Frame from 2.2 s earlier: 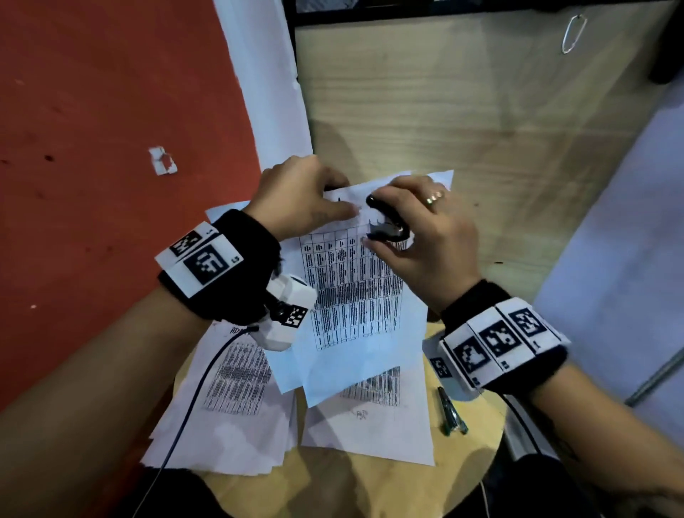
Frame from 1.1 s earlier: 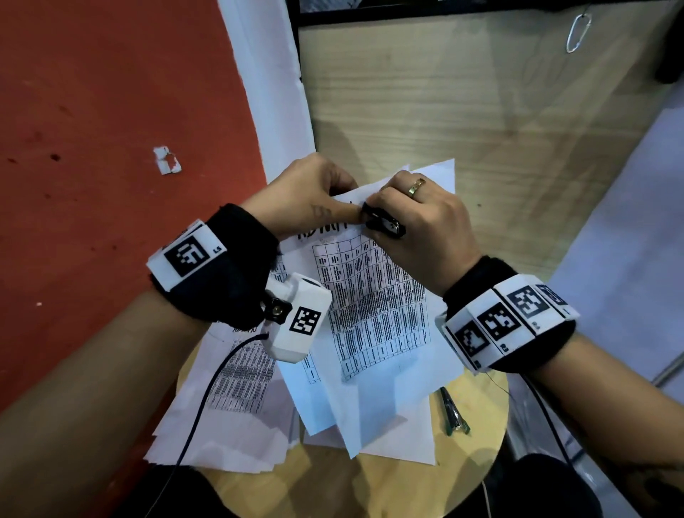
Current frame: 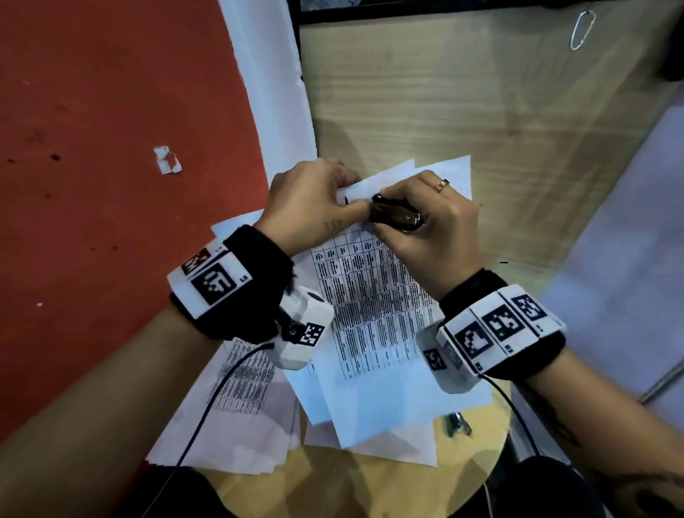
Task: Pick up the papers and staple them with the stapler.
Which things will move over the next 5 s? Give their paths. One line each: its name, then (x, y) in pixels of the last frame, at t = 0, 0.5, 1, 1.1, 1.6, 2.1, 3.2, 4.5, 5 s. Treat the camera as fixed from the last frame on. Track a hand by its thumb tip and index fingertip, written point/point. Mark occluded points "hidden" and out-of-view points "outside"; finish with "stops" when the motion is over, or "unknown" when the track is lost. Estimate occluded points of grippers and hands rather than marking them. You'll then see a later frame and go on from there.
black staple remover: (397, 214) (370, 217) (384, 214) (388, 213) (361, 215) (361, 215) (367, 204) (392, 201) (356, 197)
set of printed ADMIN sheets: (369, 299) (328, 273) (340, 270) (345, 273) (355, 289) (356, 294) (356, 290) (331, 287) (334, 283)
left hand: (381, 199)/(363, 202) (349, 210)/(337, 205) (333, 219)/(315, 218) (331, 217)/(312, 220) (351, 211)/(326, 220) (350, 208)/(323, 218) (352, 208)/(349, 200) (354, 189)/(342, 194) (341, 182)/(304, 200)
right hand: (366, 221)/(383, 201) (352, 246)/(355, 206) (359, 244)/(367, 206) (361, 246)/(371, 208) (348, 234)/(349, 198) (349, 226)/(346, 197) (340, 219)/(353, 190) (350, 205)/(368, 200) (329, 200)/(332, 186)

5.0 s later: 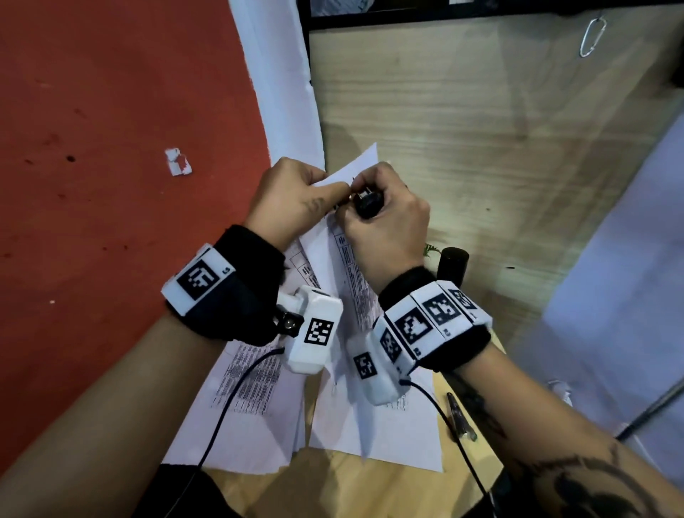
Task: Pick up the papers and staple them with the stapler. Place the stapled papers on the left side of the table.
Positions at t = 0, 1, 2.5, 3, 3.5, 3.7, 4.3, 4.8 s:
black staple remover: (368, 202) (403, 189) (382, 284) (371, 315) (416, 404) (416, 410) (414, 418) (445, 367)
set of printed ADMIN sheets: (347, 286) (345, 296) (337, 312) (290, 343) (259, 387) (245, 383) stops
set of printed ADMIN sheets: (379, 417) (379, 417) (379, 417) (379, 417) (379, 417) (379, 417) (383, 358) (380, 332)
left hand: (353, 187)/(316, 204) (369, 195)/(351, 216) (299, 282)/(298, 280) (263, 301)/(268, 294) (251, 326)/(221, 323) (307, 325)/(295, 320) (352, 355)/(329, 345) (343, 353)/(339, 343)
right hand: (341, 205)/(344, 191) (363, 207)/(375, 193) (354, 276)/(368, 271) (354, 307)/(361, 304) (404, 415)/(411, 418) (409, 415)/(410, 415) (408, 422)/(410, 415) (422, 362)/(435, 355)

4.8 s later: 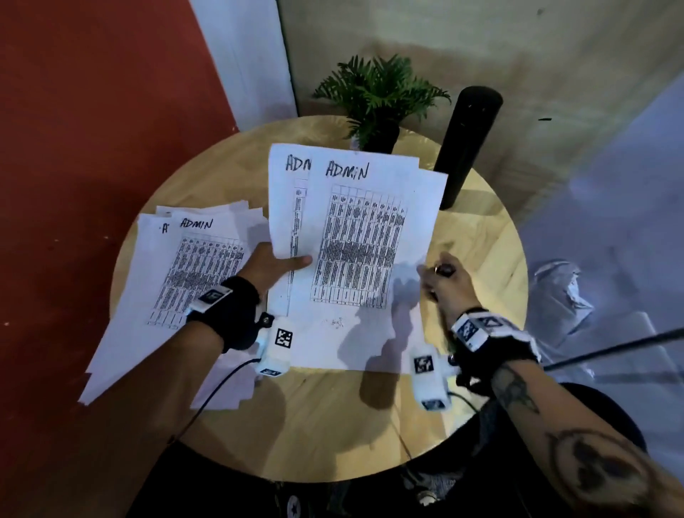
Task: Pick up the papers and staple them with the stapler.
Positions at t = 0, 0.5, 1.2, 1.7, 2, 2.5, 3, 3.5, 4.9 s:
black staple remover: (445, 270) (477, 214) (551, 212) (620, 75) outside (378, 9) outside outside outside
set of printed ADMIN sheets: (353, 256) (341, 245) hidden hidden hidden hidden hidden hidden hidden
left hand: (308, 261)/(304, 246) (290, 237)/(290, 212) (329, 25)/(260, 28) unknown
right hand: (415, 266)/(433, 253) (440, 196)/(467, 198) (481, 186)/(531, 191) (505, 67)/outside unknown

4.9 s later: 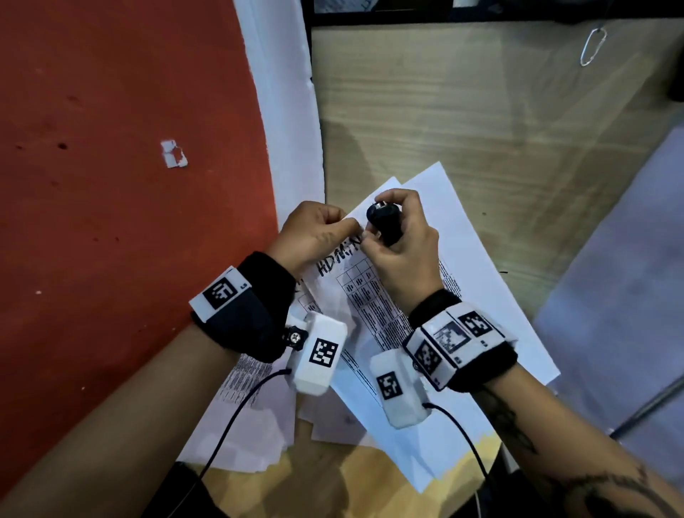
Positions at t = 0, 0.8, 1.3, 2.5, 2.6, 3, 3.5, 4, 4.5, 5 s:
black staple remover: (386, 220) (388, 247) (399, 199) (380, 193) (380, 192) (412, 193) (368, 221) (361, 222) (356, 228) (367, 223)
set of printed ADMIN sheets: (404, 315) (347, 289) (351, 284) (356, 316) (354, 313) (359, 294) (362, 312) (360, 317) (350, 317) (329, 317)
left hand: (363, 227)/(353, 240) (344, 210)/(330, 220) (330, 228)/(317, 218) (351, 231)/(346, 230) (353, 228)/(343, 234) (346, 217)/(335, 218) (355, 216)/(351, 217) (351, 215)/(352, 217) (353, 228)/(351, 220) (354, 227)/(350, 219)
right hand: (366, 231)/(372, 198) (384, 258)/(380, 234) (377, 208)/(383, 185) (346, 223)/(362, 179) (348, 225)/(362, 179) (406, 146)/(398, 175) (347, 248)/(356, 201) (352, 250)/(350, 211) (345, 247)/(350, 219) (333, 238)/(351, 211)

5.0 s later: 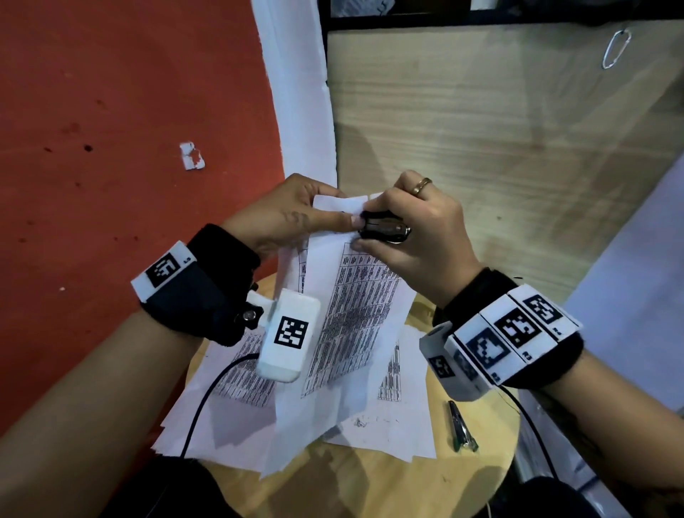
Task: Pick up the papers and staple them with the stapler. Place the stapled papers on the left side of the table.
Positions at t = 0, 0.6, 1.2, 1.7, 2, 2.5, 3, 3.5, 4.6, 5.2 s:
black staple remover: (385, 228) (408, 206) (406, 258) (400, 226) (416, 293) (415, 414) (411, 419) (414, 418) (459, 303) (479, 283)
set of printed ADMIN sheets: (347, 320) (374, 324) (319, 289) (325, 260) (263, 307) (250, 388) (240, 381) stops
set of printed ADMIN sheets: (393, 406) (393, 406) (393, 406) (393, 406) (393, 406) (393, 406) (379, 342) (392, 329) (392, 317) (388, 283)
left hand: (372, 231)/(368, 223) (358, 216)/(363, 217) (320, 202)/(321, 205) (287, 254)/(282, 249) (227, 272)/(224, 267) (232, 358)/(203, 334) (360, 365)/(337, 363) (354, 349)/(343, 339) (335, 302)/(342, 293) (388, 236)/(369, 203)
right hand: (351, 242)/(369, 215) (357, 218)/(383, 190) (417, 271)/(395, 246) (396, 242)/(386, 218) (398, 280)/(402, 285) (400, 406)/(411, 423) (404, 405)/(405, 413) (408, 398)/(412, 414) (472, 293)/(451, 289) (504, 287)/(473, 267)

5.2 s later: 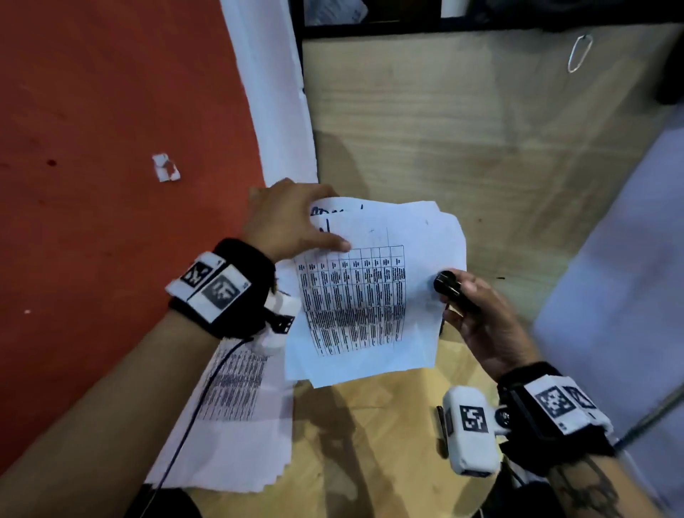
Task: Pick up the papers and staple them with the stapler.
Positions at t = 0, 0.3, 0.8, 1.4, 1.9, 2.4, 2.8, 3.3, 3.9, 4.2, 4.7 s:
black staple remover: (453, 289) (466, 281) (391, 244) (394, 243) (392, 243) (398, 244) (409, 231) (427, 221) (393, 225) (392, 224) (386, 234)
set of printed ADMIN sheets: (361, 294) (373, 302) (357, 338) (350, 352) (348, 355) (340, 355) (354, 366) (348, 360) (347, 359) (356, 361) (353, 371)
left hand: (361, 245)/(342, 211) (369, 244)/(366, 235) (384, 245)/(357, 238) (380, 256)/(371, 239) (374, 255)/(373, 236) (379, 252)/(378, 235) (374, 241)/(378, 232) (373, 243)/(377, 235) (366, 233)/(369, 232) (371, 234)/(371, 234) (371, 250)/(369, 249)
right hand: (477, 293)/(448, 273) (476, 290)/(466, 267) (377, 263)/(376, 218) (373, 266)/(379, 225) (369, 265)/(380, 229) (362, 257)/(380, 228) (363, 259)/(386, 204) (376, 221)/(422, 205) (369, 235)/(392, 201) (362, 234)/(387, 199) (361, 251)/(380, 214)

